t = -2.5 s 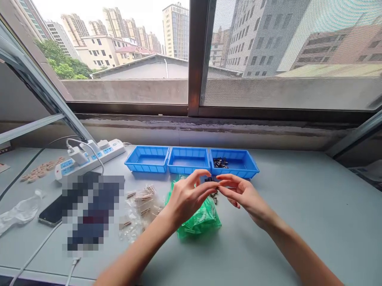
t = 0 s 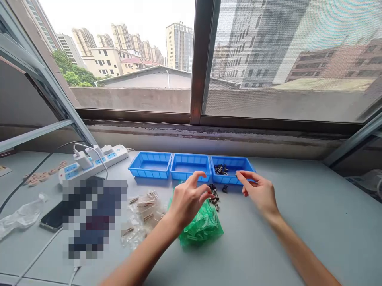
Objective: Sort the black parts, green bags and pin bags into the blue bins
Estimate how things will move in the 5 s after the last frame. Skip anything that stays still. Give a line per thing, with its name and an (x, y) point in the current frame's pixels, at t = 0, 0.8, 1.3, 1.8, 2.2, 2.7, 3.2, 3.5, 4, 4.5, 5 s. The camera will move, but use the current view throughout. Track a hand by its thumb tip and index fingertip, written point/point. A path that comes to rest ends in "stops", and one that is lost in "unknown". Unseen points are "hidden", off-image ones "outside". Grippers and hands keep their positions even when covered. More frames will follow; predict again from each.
small black part: hidden hidden hidden (218, 206) (216, 202) (219, 192) (220, 190) (217, 190) (231, 178) hidden hidden
left hand: (210, 192)/(207, 194) (213, 194)/(205, 195) (206, 186)/(207, 189) (208, 191)/(206, 192) (213, 202)/(206, 200) (218, 195)/(216, 191) (217, 192)/(219, 188) (218, 196)/(214, 192) (207, 190)/(207, 194) (213, 198)/(207, 198) (213, 196)/(209, 197)
right hand: (235, 173)/(235, 175) (234, 173)/(234, 176) (230, 178)/(227, 174) (219, 211)/(216, 208) (220, 203)/(216, 202) (220, 191)/(214, 185) (219, 193)/(215, 185) (218, 191)/(214, 187) (232, 176)/(226, 177) (231, 176)/(228, 173) (227, 190)/(226, 192)

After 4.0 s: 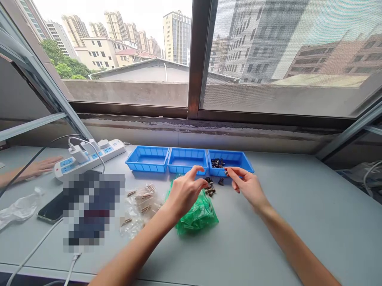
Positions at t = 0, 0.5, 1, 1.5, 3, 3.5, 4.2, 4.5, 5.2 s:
small black part: hidden hidden (221, 184) (221, 183) (217, 189) (219, 189) (215, 186) (214, 184) (231, 170)
left hand: (203, 182)/(203, 186) (208, 191)/(202, 190) (209, 188)/(205, 189) (204, 184)/(204, 186) (225, 199)/(216, 187) (216, 191)/(217, 188) (216, 188)/(211, 186) (218, 189)/(208, 186) (215, 191)/(206, 194)
right hand: (227, 169)/(221, 171) (226, 169)/(224, 167) (223, 183)/(221, 184) (222, 180)/(222, 183) (214, 189)/(217, 190) (214, 190)/(221, 191) (215, 185)/(214, 184) (214, 181)/(210, 182) (229, 168)/(230, 172)

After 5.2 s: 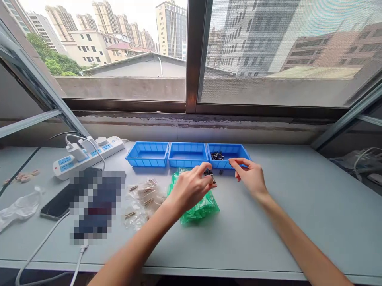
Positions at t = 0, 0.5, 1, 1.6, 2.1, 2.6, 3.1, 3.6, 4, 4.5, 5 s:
small black part: hidden hidden hidden (214, 180) (214, 176) (212, 176) (224, 165) hidden hidden hidden hidden
small black part: hidden hidden hidden hidden hidden hidden hidden hidden hidden (211, 185) (216, 178)
left hand: (215, 182)/(206, 185) (209, 176)/(208, 181) (213, 182)/(208, 182) (212, 185)/(206, 179) (213, 178)/(211, 176) (211, 176)/(208, 176) (208, 172)/(206, 176) (214, 180)/(202, 180) (210, 177)/(202, 178) (208, 178)/(202, 179) (205, 180)/(202, 179)
right hand: (228, 159)/(229, 164) (223, 167)/(221, 167) (220, 177)/(218, 177) (214, 179)/(213, 175) (213, 178)/(210, 174) (211, 180)/(210, 178) (222, 165)/(221, 164) (217, 176)/(215, 173) (212, 183)/(211, 184) (214, 184)/(211, 184) (219, 181)/(214, 180)

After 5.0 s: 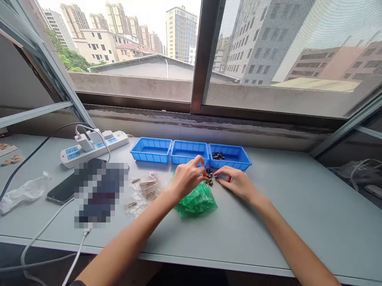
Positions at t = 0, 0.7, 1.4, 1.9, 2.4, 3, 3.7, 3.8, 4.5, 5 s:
small black part: (215, 176) (212, 178) (202, 187) (203, 185) (202, 186) (221, 165) hidden hidden hidden hidden
left hand: (206, 177)/(202, 177) (219, 176)/(204, 177) (201, 187)/(199, 186) (201, 186)/(203, 184) (203, 187)/(198, 187) (196, 186)/(197, 189) (202, 191)/(198, 196) (202, 190)/(198, 195) (203, 193)/(199, 198) (201, 193)/(201, 197)
right hand: (219, 179)/(214, 178) (213, 179)/(211, 177) (200, 187)/(200, 185) (202, 185)/(198, 183) (201, 186)/(195, 182) (221, 162)/(215, 166) (233, 158)/(232, 160) (234, 158)/(233, 160) (216, 179)/(210, 181) (212, 184)/(208, 187)

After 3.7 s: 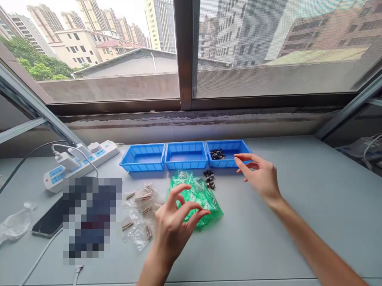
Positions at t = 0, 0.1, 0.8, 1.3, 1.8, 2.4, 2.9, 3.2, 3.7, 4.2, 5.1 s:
small black part: hidden hidden (213, 187) (213, 187) (211, 187) (203, 193) (204, 209) (205, 205) (201, 205) (208, 183) hidden
left hand: (204, 206)/(199, 211) (203, 206)/(200, 210) (205, 208)/(202, 212) (203, 208)/(203, 211) (203, 212)/(203, 215) (202, 209)/(203, 195) (200, 210)/(205, 205) (201, 209)/(202, 204) (198, 206)/(200, 204) (197, 208)/(198, 204) (206, 230)/(209, 228)
right hand: (234, 158)/(233, 159) (235, 157)/(234, 159) (217, 183)/(212, 185) (214, 190)/(210, 192) (216, 188)/(211, 188) (203, 195)/(198, 197) (201, 215)/(195, 197) (202, 209)/(198, 194) (201, 209)/(201, 204) (208, 183)/(203, 183) (218, 172)/(215, 172)

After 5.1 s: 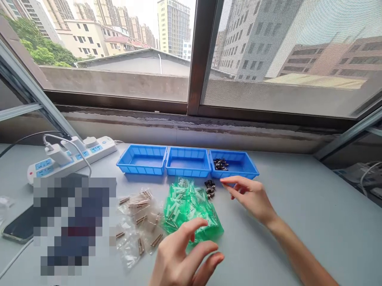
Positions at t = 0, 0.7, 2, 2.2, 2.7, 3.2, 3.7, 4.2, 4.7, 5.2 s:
small black part: hidden (213, 197) (203, 219) (203, 220) (204, 221) (212, 189) (231, 174) (232, 163) hidden hidden
left hand: (211, 252)/(212, 249) (206, 235)/(207, 228) (203, 232)/(207, 222) (201, 231)/(207, 222) (206, 233)/(202, 230) (199, 230)/(202, 227) (199, 232)/(206, 231) (212, 244)/(211, 247) (228, 260)/(213, 259) (224, 252)/(210, 251)
right hand: (223, 184)/(218, 183) (217, 196)/(214, 197) (204, 230)/(200, 220) (205, 230)/(200, 217) (203, 228)/(200, 222) (217, 197)/(209, 195) (233, 176)/(231, 177) (232, 175)/(232, 167) (216, 201)/(217, 199) (218, 202)/(212, 200)

